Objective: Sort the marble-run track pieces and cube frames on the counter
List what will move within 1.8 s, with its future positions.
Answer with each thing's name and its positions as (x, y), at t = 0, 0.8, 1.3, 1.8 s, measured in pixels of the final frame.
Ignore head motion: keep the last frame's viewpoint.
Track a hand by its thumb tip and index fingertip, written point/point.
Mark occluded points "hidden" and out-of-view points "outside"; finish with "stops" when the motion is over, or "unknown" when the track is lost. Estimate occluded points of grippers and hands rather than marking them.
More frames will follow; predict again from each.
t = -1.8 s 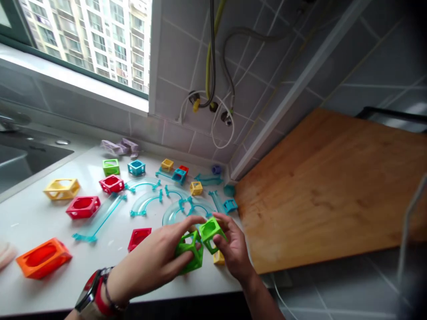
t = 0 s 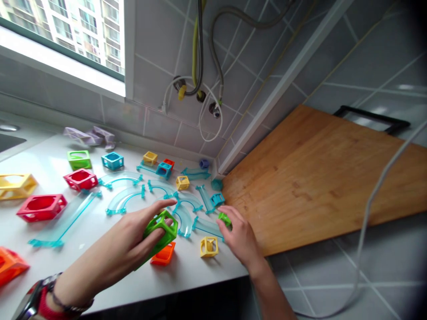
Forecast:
green cube frame: (162, 228) (185, 252) (208, 236) (199, 256)
left hand: (169, 226)/(177, 201) (180, 258)/(193, 230) (178, 254)/(180, 234) (102, 234)/(84, 239)
right hand: (220, 220)/(217, 209) (184, 279)/(187, 231) (203, 251)/(211, 224) (195, 272)/(197, 264)

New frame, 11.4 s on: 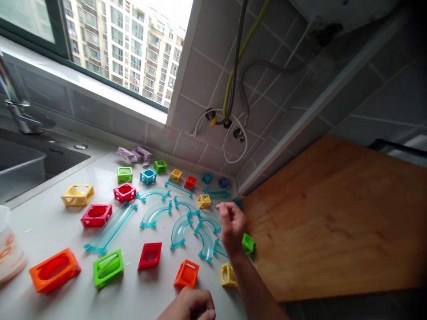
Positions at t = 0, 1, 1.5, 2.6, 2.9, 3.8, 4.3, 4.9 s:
clear teal track piece: (218, 193) (218, 193) (218, 193) (226, 188) (228, 187) (235, 198) outside (145, 302)
clear teal curved track: hidden (221, 228) (221, 228) hidden hidden (242, 225) (221, 272) (214, 221)
left hand: (219, 316)/outside (223, 317)/outside (225, 315)/outside (230, 192)/(227, 186) (232, 189)/(230, 183) (240, 223)/(229, 204) (183, 314)/(174, 276) outside/(144, 285)
right hand: (225, 205)/(217, 208) (212, 301)/(210, 312) (213, 299)/(207, 302) (201, 295)/(193, 296) (199, 292)/(192, 292) (228, 285)/(224, 268) (221, 291)/(217, 262) (215, 225)/(219, 214)

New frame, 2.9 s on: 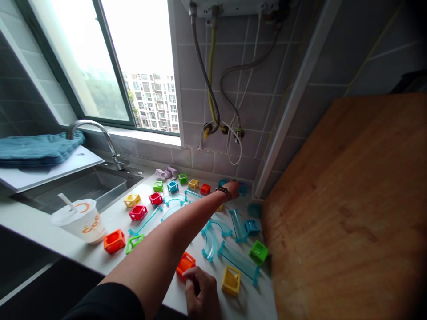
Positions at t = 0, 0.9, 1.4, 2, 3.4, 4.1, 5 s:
clear teal track piece: (240, 189) (205, 192) (142, 287) (142, 264) (171, 208) stops
clear teal curved track: hidden (207, 215) (197, 258) (219, 221) (220, 224) stops
left hand: (243, 191)/(242, 185) (198, 212)/(197, 197) (143, 270)/(154, 250) (135, 278)/(138, 252) (173, 258)/(175, 260) (174, 265)/(179, 252) (177, 271)/(180, 259)
right hand: (192, 281)/(185, 278) (204, 275)/(207, 260) (185, 272)/(194, 250) (219, 226)/(226, 215) (185, 280)/(186, 292) (182, 282)/(185, 297) (191, 240)/(191, 249)

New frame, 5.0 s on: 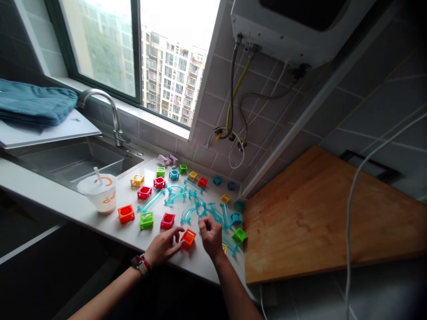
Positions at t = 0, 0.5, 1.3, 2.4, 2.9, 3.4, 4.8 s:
orange cube frame: (189, 237) (187, 236) (187, 236) (187, 237) (187, 239) (187, 236) (182, 232)
orange cube frame: (202, 182) (201, 182) (203, 184) (200, 266) (197, 259) (198, 249) (195, 248)
left hand: (184, 241)/(185, 233) (184, 245)/(186, 234) (183, 244)/(185, 238) (184, 249)/(194, 236) (181, 248)/(194, 234) (179, 243)/(194, 230) (183, 237)/(187, 225)
right hand: (201, 220)/(198, 227) (202, 178)/(205, 176) (202, 185)/(202, 181) (195, 264)/(203, 256) (194, 256)/(198, 249) (203, 242)/(193, 244) (197, 244)/(195, 244)

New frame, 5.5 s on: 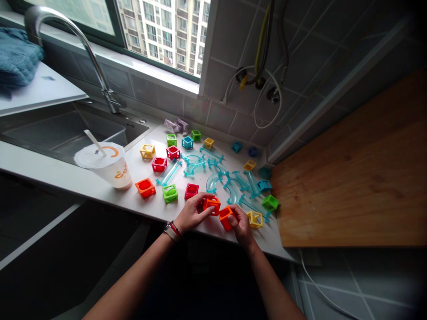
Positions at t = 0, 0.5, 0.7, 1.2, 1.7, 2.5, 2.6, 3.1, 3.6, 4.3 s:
orange cube frame: (212, 205) (211, 207) (210, 206) (210, 208) (212, 210) (212, 215) stops
left hand: (214, 209)/(216, 197) (213, 208)/(215, 196) (213, 207)/(215, 196) (212, 207)/(215, 200) (213, 208)/(216, 204) (220, 231)/(222, 205) (220, 233)/(222, 209) (217, 230)/(221, 210) stops

